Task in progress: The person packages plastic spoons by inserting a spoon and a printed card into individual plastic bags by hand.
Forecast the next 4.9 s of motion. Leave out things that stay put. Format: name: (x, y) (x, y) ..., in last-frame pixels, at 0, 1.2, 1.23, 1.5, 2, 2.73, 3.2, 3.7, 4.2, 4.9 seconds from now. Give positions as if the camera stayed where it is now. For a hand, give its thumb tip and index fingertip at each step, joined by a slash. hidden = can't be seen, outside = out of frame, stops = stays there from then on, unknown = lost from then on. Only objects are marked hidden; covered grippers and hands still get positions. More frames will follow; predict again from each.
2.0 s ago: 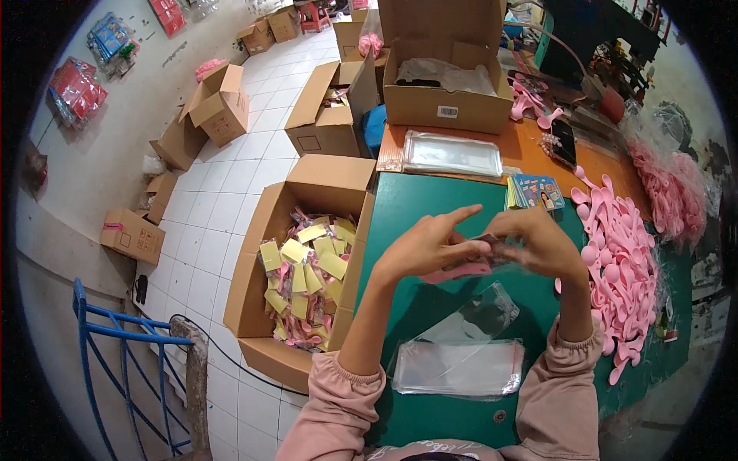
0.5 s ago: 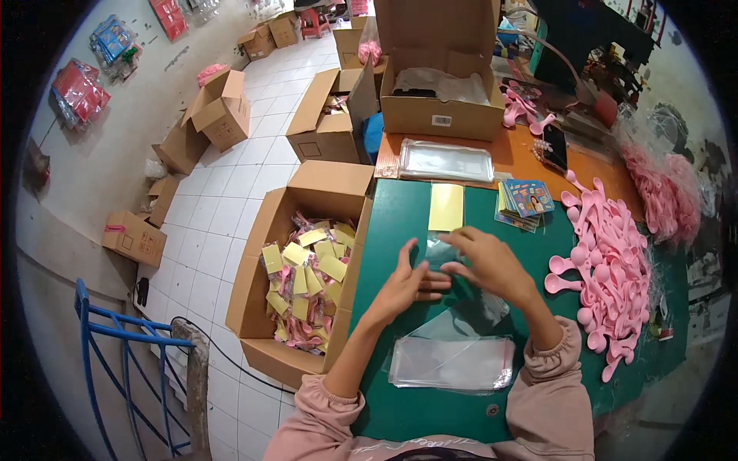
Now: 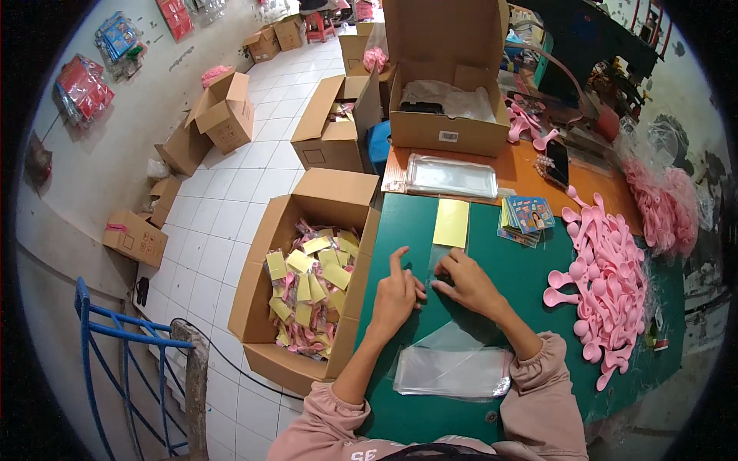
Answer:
bagged pink spoon with card: (449, 236) (446, 253) (444, 254) (452, 255) (449, 250) (444, 249) (330, 246) (329, 270) stops
clear plastic bag: (459, 334) (459, 334) (459, 334) (459, 334) (459, 334) (459, 334) (459, 334) (463, 322) (459, 318) (450, 307)
pink plastic spoon: hidden hidden hidden hidden hidden hidden (565, 278) (532, 240) (503, 284) (507, 265)
left hand: (410, 269)/(407, 249) (435, 272)/(444, 270) (435, 273)/(443, 273) (430, 273)/(436, 268) (444, 281)/(437, 276) (436, 270)/(430, 264) (337, 262)/(327, 242) (466, 302)/(463, 293) (468, 295)/(470, 278) (456, 275)/(451, 264)
right hand: (436, 281)/(441, 271) (524, 262)/(533, 227) (508, 271)/(517, 229) (460, 276)/(466, 265) (466, 272)/(468, 270) (463, 264)/(466, 258) (559, 297)/(559, 278) (546, 258)/(544, 249) (514, 256)/(519, 246) (520, 237)/(529, 229)

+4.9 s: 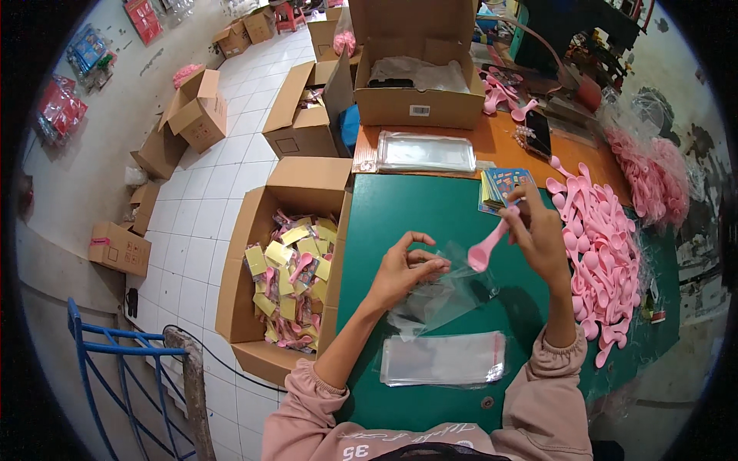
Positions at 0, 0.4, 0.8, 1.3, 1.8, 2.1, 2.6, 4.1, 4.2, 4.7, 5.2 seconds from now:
clear plastic bag: (432, 290) (434, 303) (435, 296) (436, 285) (469, 319) (484, 317) (465, 287) (469, 302) (472, 302) (470, 252) (457, 220)
pink plastic spoon: (491, 242) (473, 242) (454, 268) (434, 289) (466, 317) (484, 312) (461, 291) (454, 317) (455, 315) (459, 267) (449, 217)
printed card with yellow back: (510, 184) (510, 184) (510, 184) (510, 184) (517, 184) (527, 175) (522, 183) (483, 281) (484, 284) (469, 246) (444, 208)
left hand: (437, 255)/(431, 244) (443, 255)/(447, 242) (441, 254)/(451, 248) (437, 252)/(451, 252) (463, 289)/(470, 271) (489, 331)/(491, 302) (461, 274)/(465, 274) (472, 286)/(442, 220) (462, 283)/(439, 220) (434, 256)/(436, 232) (423, 243)/(406, 221)
right hand: (503, 211)/(512, 201) (493, 208)/(509, 203) (472, 227)/(484, 224) (501, 201)/(489, 205) (534, 179)/(540, 178) (546, 169)/(548, 163) (551, 177)/(551, 166) (489, 279)/(476, 260) (495, 277)/(488, 260) (493, 248)/(508, 241) (465, 231)/(468, 220)

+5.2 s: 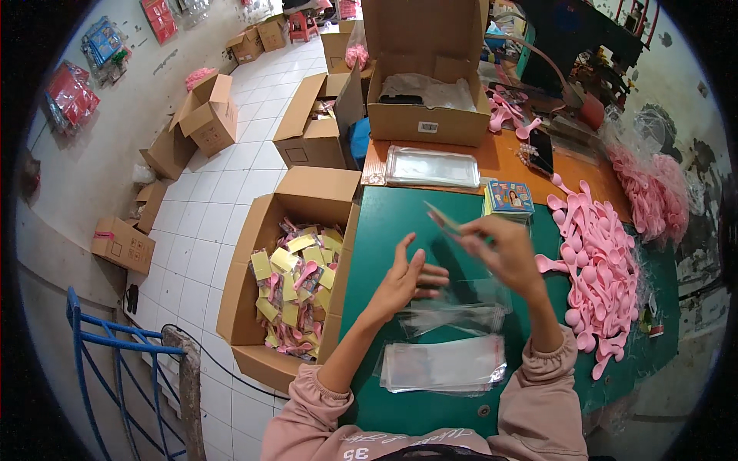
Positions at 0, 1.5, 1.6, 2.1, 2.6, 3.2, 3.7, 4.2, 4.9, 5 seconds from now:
clear plastic bag: (459, 233) (430, 237) (426, 237) (430, 230) (428, 232) (312, 231) (304, 255) stops
pink plastic spoon: (452, 229) (441, 251) (436, 249) (445, 246) (443, 251) hidden hidden hidden hidden hidden
printed card with yellow back: (447, 221) (427, 223) (423, 225) (428, 224) (426, 228) (312, 227) (304, 255) stops
clear plastic bag: (454, 313) (454, 313) (454, 313) (454, 313) (454, 313) (454, 313) (465, 306) (453, 310) (444, 297) (442, 298)
pink plastic spoon: (551, 265) (551, 265) (551, 265) (551, 265) (551, 265) (553, 264) (541, 231) (514, 271) (500, 246) (495, 246)
left hand: (426, 255)/(410, 234) (417, 259)/(425, 258) (415, 257)/(423, 256) (427, 263)/(423, 258) (421, 251)/(414, 246) (316, 252)/(303, 230) (468, 298)/(468, 276) (461, 287)/(460, 275) (459, 276)/(453, 259) (459, 277)/(455, 258)
right hand: (467, 244)/(469, 233) (516, 249)/(521, 208) (457, 275)/(454, 237) (450, 252)/(453, 245) (451, 243)/(453, 242) (549, 250)/(548, 233) (553, 243)/(550, 236) (529, 246)/(525, 235) (526, 218)/(530, 211) (528, 215)/(536, 207)

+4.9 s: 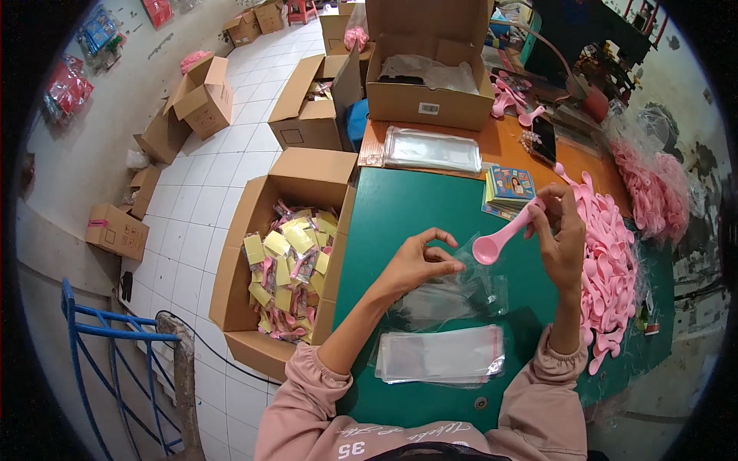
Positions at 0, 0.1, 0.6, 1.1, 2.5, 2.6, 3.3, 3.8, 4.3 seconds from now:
clear plastic bag: (444, 286) (442, 286) (448, 279) (446, 234) (469, 252) (472, 238) (462, 205) (434, 218) (433, 214)
pink plastic spoon: (505, 234) (501, 233) (475, 244) (430, 256) (452, 266) (456, 252) (452, 207) (445, 229) (443, 233)
printed card with yellow back: (512, 183) (512, 183) (512, 183) (514, 184) (463, 250) (466, 235) (454, 197) (435, 199) (433, 201)
left hand: (458, 263)/(452, 246) (458, 264)/(454, 245) (455, 245)/(463, 248) (422, 216)/(445, 221) (434, 252)/(428, 205) (428, 245)/(419, 198) (414, 218)/(402, 196) (418, 248)/(407, 216) (417, 238)/(414, 218)
right hand: (529, 206)/(533, 200) (532, 204)/(539, 195) (499, 218)/(510, 212) (521, 185)/(535, 185) (492, 244)/(497, 239) (492, 237)/(502, 233) (476, 221)/(476, 212) (449, 231)/(447, 214) (428, 266)/(430, 258)

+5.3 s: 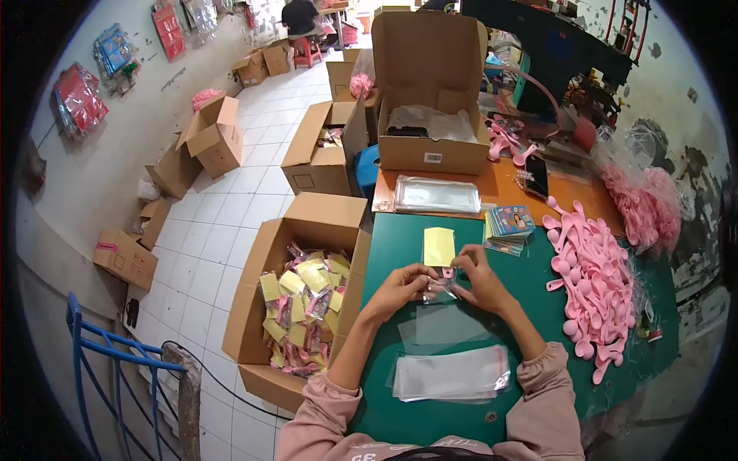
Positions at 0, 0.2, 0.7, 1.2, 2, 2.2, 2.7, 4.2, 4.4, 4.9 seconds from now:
clear plastic bag: (438, 262) (441, 261) (438, 256) (439, 254) (316, 277) stops
printed card with yellow back: (438, 247) (438, 246) (436, 250) (437, 250) (316, 275) stops
clear plastic bag: (447, 325) (447, 325) (447, 325) (447, 325) (447, 325) (447, 325) (460, 323) (452, 298) (450, 295) (442, 281)
pink plastic spoon: hidden hidden hidden hidden hidden hidden (513, 274) (471, 270) (460, 279) (428, 302)
left hand: (426, 275)/(433, 274) (423, 277)/(426, 262) (431, 276)/(425, 277) (429, 275)/(424, 261) (290, 303)/(279, 287) (405, 297)/(398, 274) (452, 307)/(457, 291) (459, 278)/(459, 259) (451, 267)/(456, 256) (439, 256)/(452, 262)
right hand: (462, 281)/(461, 258) (458, 276)/(460, 267) (458, 265)/(459, 267) (458, 261)/(459, 257) (549, 232)/(549, 227) (546, 269)/(542, 264) (586, 243)/(583, 230) (487, 247)/(489, 234) (479, 251)/(483, 236) (488, 273)/(461, 262)

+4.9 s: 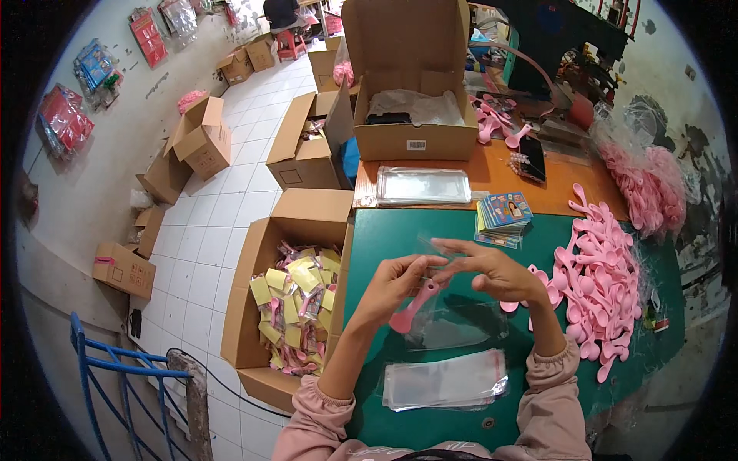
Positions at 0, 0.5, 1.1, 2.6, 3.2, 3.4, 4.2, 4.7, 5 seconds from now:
clear plastic bag: (424, 288) (433, 282) (425, 291) (451, 298) (450, 306) (432, 304) (435, 304) (426, 315) (424, 314)
pink plastic spoon: (416, 305) (413, 307) (417, 300) (443, 302) (444, 308) (450, 313) (444, 324) (441, 331) (435, 330)
printed card with yellow back: (506, 209) (504, 208) (460, 241) (452, 292) (442, 297) (430, 290) (434, 289) (426, 302) (426, 299)
left hand: (425, 255)/(442, 259) (427, 261)/(440, 263) (422, 259)/(435, 260) (430, 297)/(414, 241) (402, 298)/(386, 256) (406, 311)/(399, 285) (419, 335)/(413, 302) (418, 333)/(406, 295) (414, 332)/(424, 320)
right hand: (479, 277)/(450, 261) (524, 201)/(530, 194) (494, 225)/(486, 198) (461, 285)/(471, 280) (467, 298)/(475, 294) (454, 322)/(451, 299) (437, 353)/(439, 342) (439, 371)/(444, 362) (557, 267)/(555, 255)

